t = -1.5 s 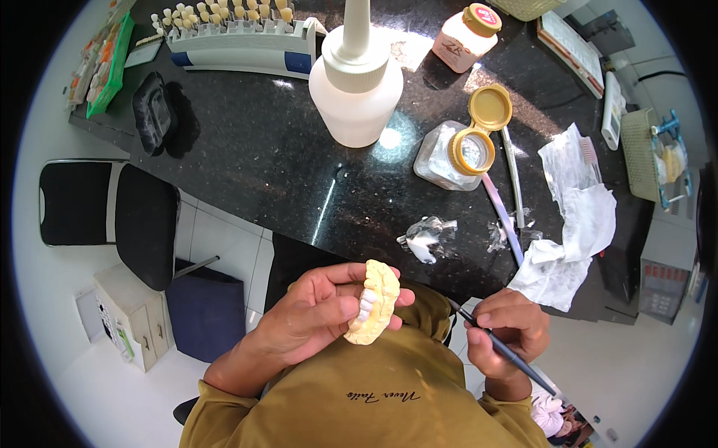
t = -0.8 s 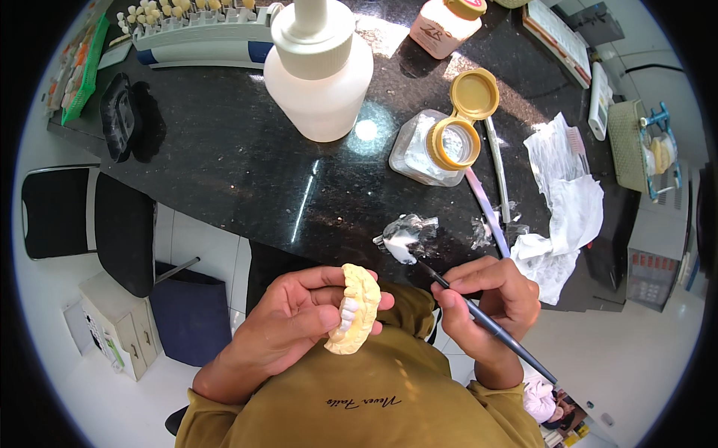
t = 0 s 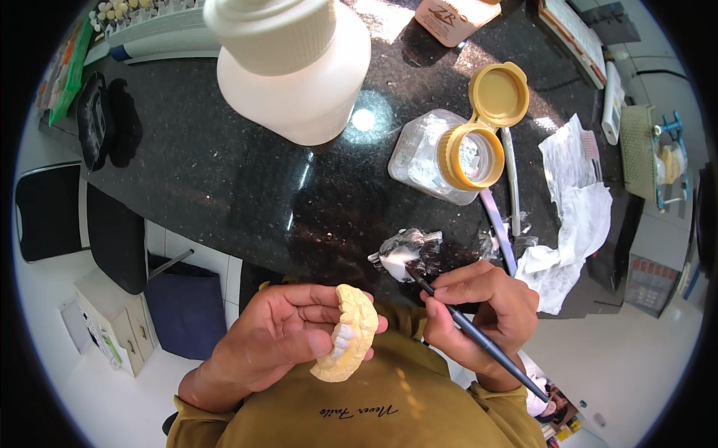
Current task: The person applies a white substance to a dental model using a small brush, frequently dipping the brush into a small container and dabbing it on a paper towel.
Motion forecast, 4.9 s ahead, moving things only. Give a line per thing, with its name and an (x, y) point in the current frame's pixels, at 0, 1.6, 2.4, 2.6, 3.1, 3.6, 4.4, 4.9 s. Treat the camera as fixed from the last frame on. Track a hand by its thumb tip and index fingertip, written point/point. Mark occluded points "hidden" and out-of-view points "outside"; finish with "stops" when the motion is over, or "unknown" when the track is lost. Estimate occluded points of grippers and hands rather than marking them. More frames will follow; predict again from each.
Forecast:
yellow dental model: (349, 334) (362, 330) (365, 331) (365, 331) hidden hidden (363, 332) (362, 329)
dark-handled brush: (473, 333) (438, 381) stops
left hand: (328, 338)/(360, 297) (344, 339)/(363, 293) stops
right hand: (430, 303)/(444, 292) (389, 367)/(411, 358) (389, 367)/(405, 356) unknown

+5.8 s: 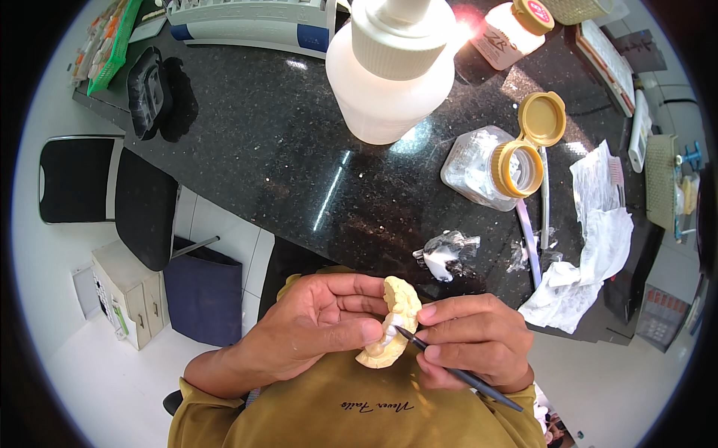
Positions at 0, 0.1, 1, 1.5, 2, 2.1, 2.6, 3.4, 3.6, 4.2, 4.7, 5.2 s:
dark-handled brush: (458, 372) (465, 371) (462, 370) (481, 371) (508, 336) (507, 335) (508, 335) (460, 385) stops
left hand: (379, 330)/(399, 291) (378, 327)/(399, 291) (375, 324)/(400, 289) (379, 317)/(407, 284) (367, 315)/(400, 286) (367, 315)/(400, 286) (371, 316)/(402, 289) (377, 317)/(401, 290) stops
right hand: (414, 358)/(431, 346) (421, 362)/(441, 350) (417, 354)/(437, 343) (441, 346)/(466, 338) (466, 295)/(483, 295) (464, 295)/(482, 295) (463, 301)/(480, 296) (414, 365)/(434, 359) stops

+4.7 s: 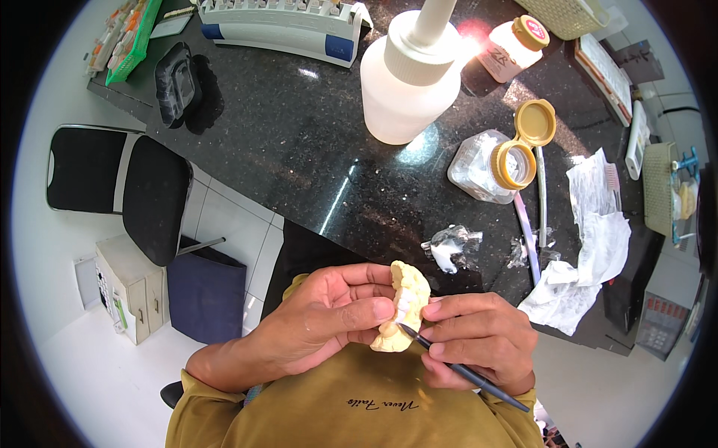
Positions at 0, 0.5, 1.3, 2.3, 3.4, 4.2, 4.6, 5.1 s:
dark-handled brush: (463, 371) (463, 368) (514, 323) (505, 335) (464, 368) stops
right hand: (418, 350)/(436, 343) (417, 350)/(436, 340) (470, 287)/(485, 285) (459, 317)/(480, 304) (419, 347)/(436, 340) (416, 344)/(429, 338) (416, 345)/(430, 338) unknown

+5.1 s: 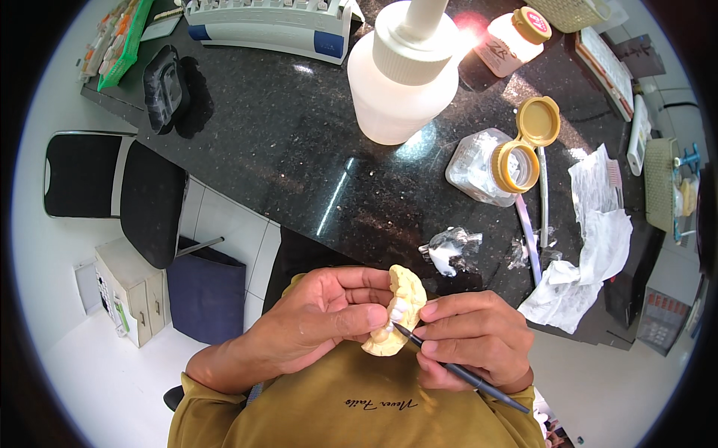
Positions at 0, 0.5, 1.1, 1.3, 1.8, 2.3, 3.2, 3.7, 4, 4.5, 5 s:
dark-handled brush: (459, 373) (459, 372) (463, 370) (461, 371) (460, 372) (459, 370) (457, 374) (522, 327) (518, 325) (518, 326) (494, 353)

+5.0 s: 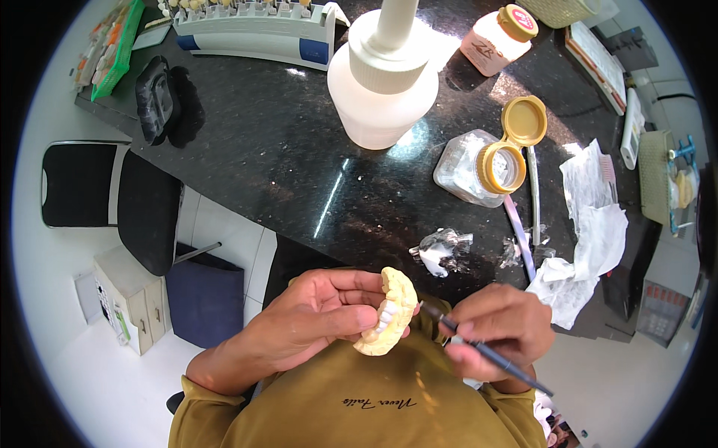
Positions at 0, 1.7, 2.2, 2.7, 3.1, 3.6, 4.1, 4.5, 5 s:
yellow dental model: (392, 311) (394, 313) (394, 313) (393, 312) (393, 312) (393, 312) (392, 313) (391, 311) (422, 324)
dark-handled brush: (487, 352) (452, 369) (450, 368) (454, 366) (456, 366) (453, 367) (453, 366) (488, 365) (540, 352)
right hand: (443, 337)/(465, 324) (412, 352)/(426, 341) (409, 354)/(425, 341) (410, 352)/(426, 339) (413, 351)/(431, 339) (412, 349)/(426, 340) (410, 352)/(427, 341) (444, 351)/(469, 339) (517, 324)/(539, 319)

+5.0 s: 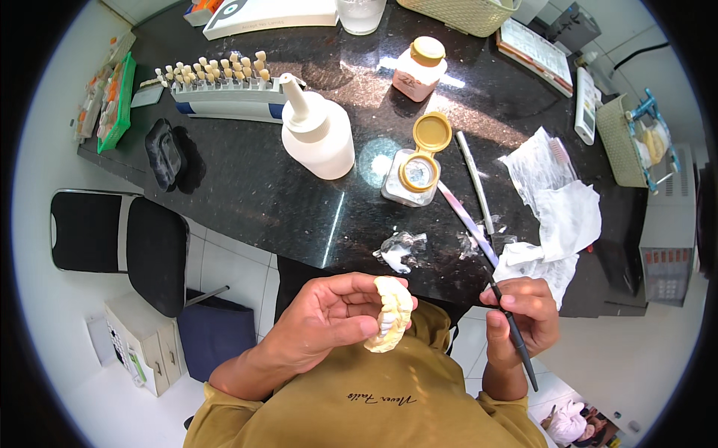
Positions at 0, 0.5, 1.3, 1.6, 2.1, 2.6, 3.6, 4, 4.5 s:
yellow dental model: (390, 314) (376, 309) (365, 309) (361, 306) (362, 307) (367, 306) (371, 306) (371, 306) hidden
dark-handled brush: (512, 329) (480, 316) (480, 319) (468, 312) (468, 316) (465, 319) (438, 338) stops
left hand: (379, 326)/(397, 281) (363, 315)/(382, 278) (351, 312)/(375, 282) (347, 305)/(371, 284) (350, 305)/(372, 283) (355, 308)/(374, 284) stops
right hand: (483, 307)/(502, 298) (441, 292)/(452, 278) (433, 289)/(446, 280) (427, 284)/(439, 279) (429, 286)/(442, 281) (422, 305)/(439, 292) (395, 327)/(410, 319) stops

